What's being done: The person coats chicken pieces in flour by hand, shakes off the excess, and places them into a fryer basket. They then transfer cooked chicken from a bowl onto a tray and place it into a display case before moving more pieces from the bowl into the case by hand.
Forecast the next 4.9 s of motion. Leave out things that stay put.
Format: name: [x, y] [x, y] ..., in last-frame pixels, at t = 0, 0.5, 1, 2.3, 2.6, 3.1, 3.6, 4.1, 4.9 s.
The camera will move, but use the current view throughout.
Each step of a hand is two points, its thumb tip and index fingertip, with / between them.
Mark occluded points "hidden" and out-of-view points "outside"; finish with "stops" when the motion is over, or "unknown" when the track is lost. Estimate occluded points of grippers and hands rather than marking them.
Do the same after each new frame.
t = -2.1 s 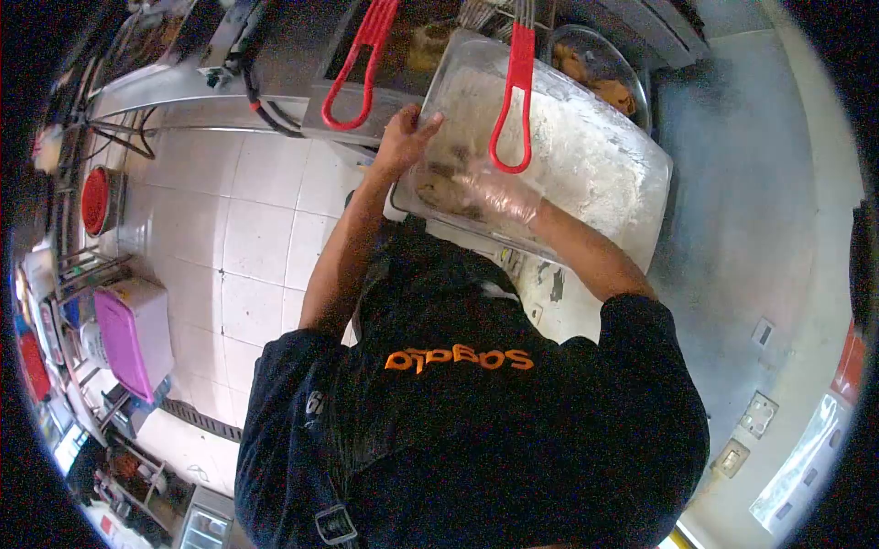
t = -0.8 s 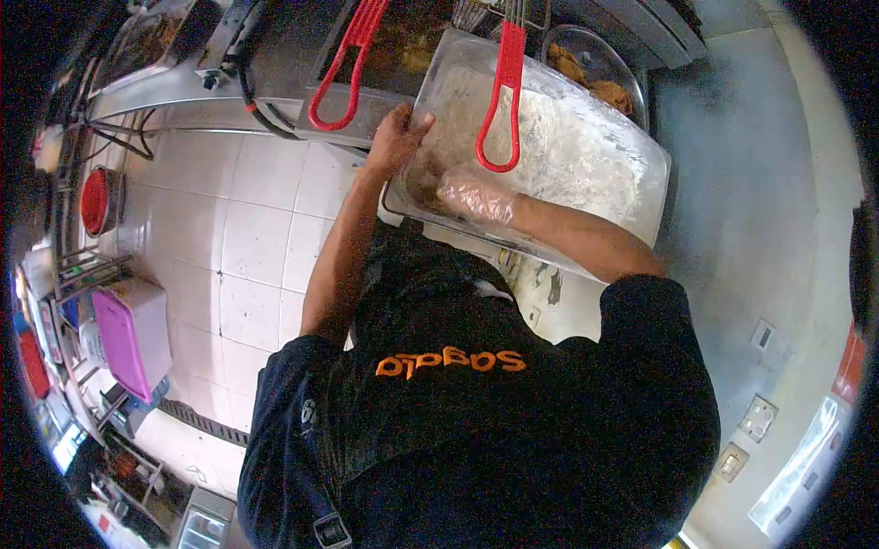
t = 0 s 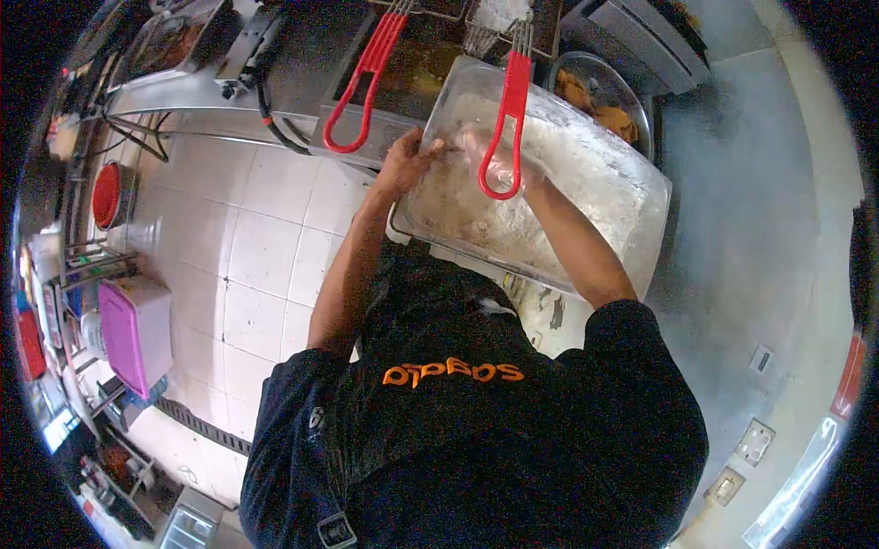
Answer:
handful of flour-coated chicken: hidden hidden hidden [596, 94] [548, 2] outside hidden hidden hidden
left hand: [445, 141]/[439, 143] [439, 145]/[438, 143] [442, 149]/[437, 145] [439, 149]/[428, 158] [436, 155]/[421, 165] [438, 156]/[431, 155] [433, 153]/[427, 155] [436, 149]/[435, 150] [432, 149]/[429, 148]
right hand: [487, 148]/[460, 133] [450, 149]/[440, 155] [447, 204]/[445, 203] [600, 94]/[581, 84] [551, 6]/[537, 4] outside [552, 136]/[557, 131] [433, 231]/[437, 218] [433, 163]/[432, 157]

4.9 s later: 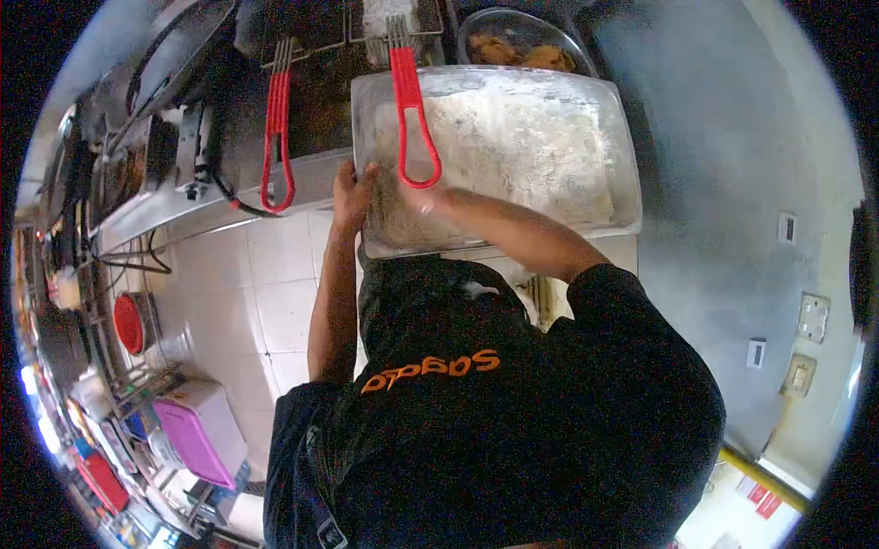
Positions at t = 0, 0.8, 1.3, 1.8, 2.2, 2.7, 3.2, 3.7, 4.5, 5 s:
handful of flour-coated chicken: hidden [473, 130] [483, 105] [476, 125] outside hidden hidden hidden hidden hidden
right hand: [387, 177]/[385, 171] [460, 147]/[458, 133] [506, 96]/[474, 84] [470, 130]/[462, 130] outside [466, 88]/[455, 79] [452, 193]/[442, 183] [435, 192]/[425, 188] [470, 118]/[462, 111] [433, 159]/[432, 148]

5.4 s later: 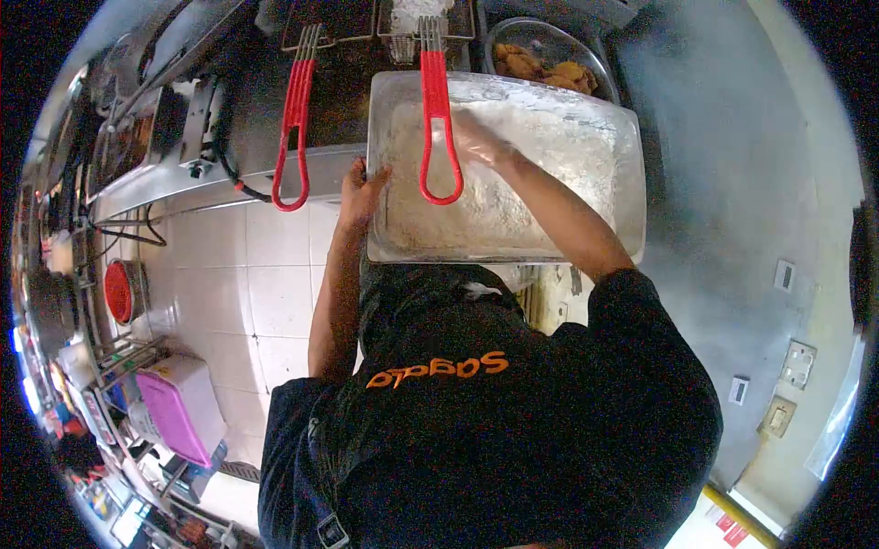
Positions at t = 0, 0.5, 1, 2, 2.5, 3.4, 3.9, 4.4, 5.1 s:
metal pan of white flour: [503, 169] [502, 173] [504, 172] [502, 171] [505, 175] [516, 178] [511, 179] [512, 180] [544, 175]
handful of flour-coated chicken: hidden hidden [491, 141] outside hidden hidden hidden hidden hidden
left hand: [388, 169]/[384, 166] [386, 170]/[381, 167] [388, 170]/[383, 166] [388, 169]/[383, 160] [388, 169]/[373, 160] [388, 193]/[380, 167] [384, 194]/[381, 167] [391, 197]/[385, 168] [460, 171]/[467, 155]
right hand: [427, 140]/[427, 146] [432, 219]/[431, 210] [494, 153]/[488, 135] outside [472, 167]/[465, 157] [435, 218]/[447, 207] [506, 178]/[497, 154] [493, 153]/[497, 141] [426, 157]/[444, 138]

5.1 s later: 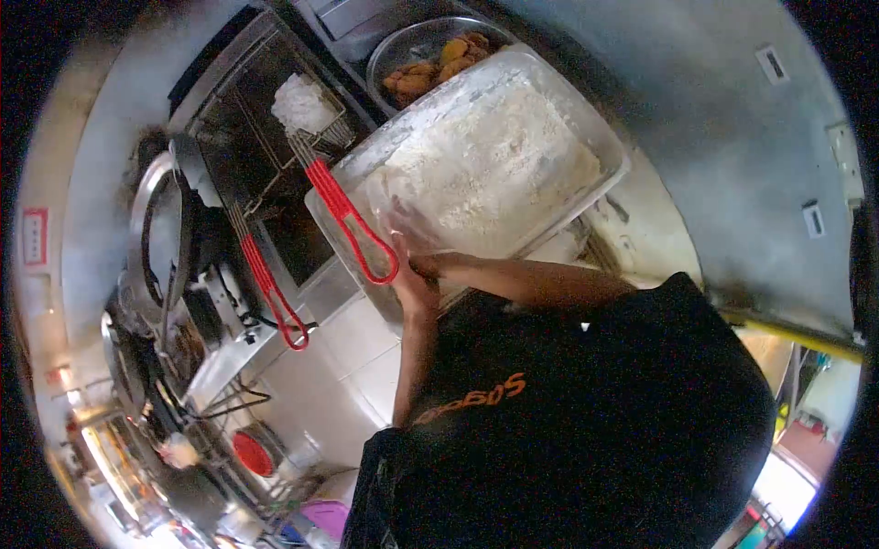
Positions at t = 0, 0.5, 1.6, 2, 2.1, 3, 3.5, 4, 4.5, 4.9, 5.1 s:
metal pan of white flour: [467, 178] [497, 185] [595, 336] [728, 470] [732, 491] [737, 452] [736, 458] [736, 458] [736, 458] hidden hidden
left hand: [393, 238]/[398, 215] [392, 225]/[408, 215] [392, 484]/[420, 473] [500, 487]/[517, 475] [541, 425]/[548, 416] [476, 437]/[473, 430] [464, 406]/[462, 403] [398, 369]/[398, 369] [461, 346]/[468, 332] [538, 200]/[528, 179] [549, 166]/[541, 155]
right hand: [384, 230]/[390, 201] [478, 311]/[481, 310] [567, 412]/[569, 399] [694, 515]/[694, 511] [702, 529]/[700, 529] [720, 479]/[719, 482] [713, 484]/[716, 482] [764, 488]/[770, 483] [690, 336]/[662, 325] [596, 139]/[558, 104] [585, 111]/[560, 85]

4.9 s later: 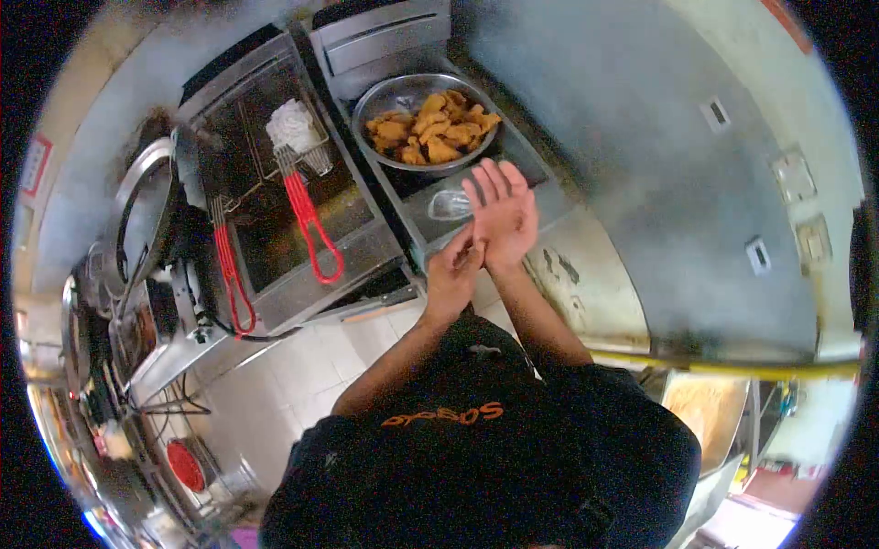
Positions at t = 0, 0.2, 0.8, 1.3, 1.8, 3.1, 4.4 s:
steel bowl of fried chicken: [427, 124] [427, 124] [427, 124] [427, 124] [427, 124] [446, 71] outside
left hand: [480, 244]/[475, 227] [497, 219]/[491, 210] [447, 221]/[430, 212] [446, 183]/[439, 179] [484, 184]/[486, 174] [466, 161]/[430, 130] outside
right hand: [534, 194]/[506, 164] [532, 173]/[515, 150] [422, 202]/[421, 196] [454, 171]/[445, 155] [451, 105]/[411, 138] [492, 5]/[495, 2] outside

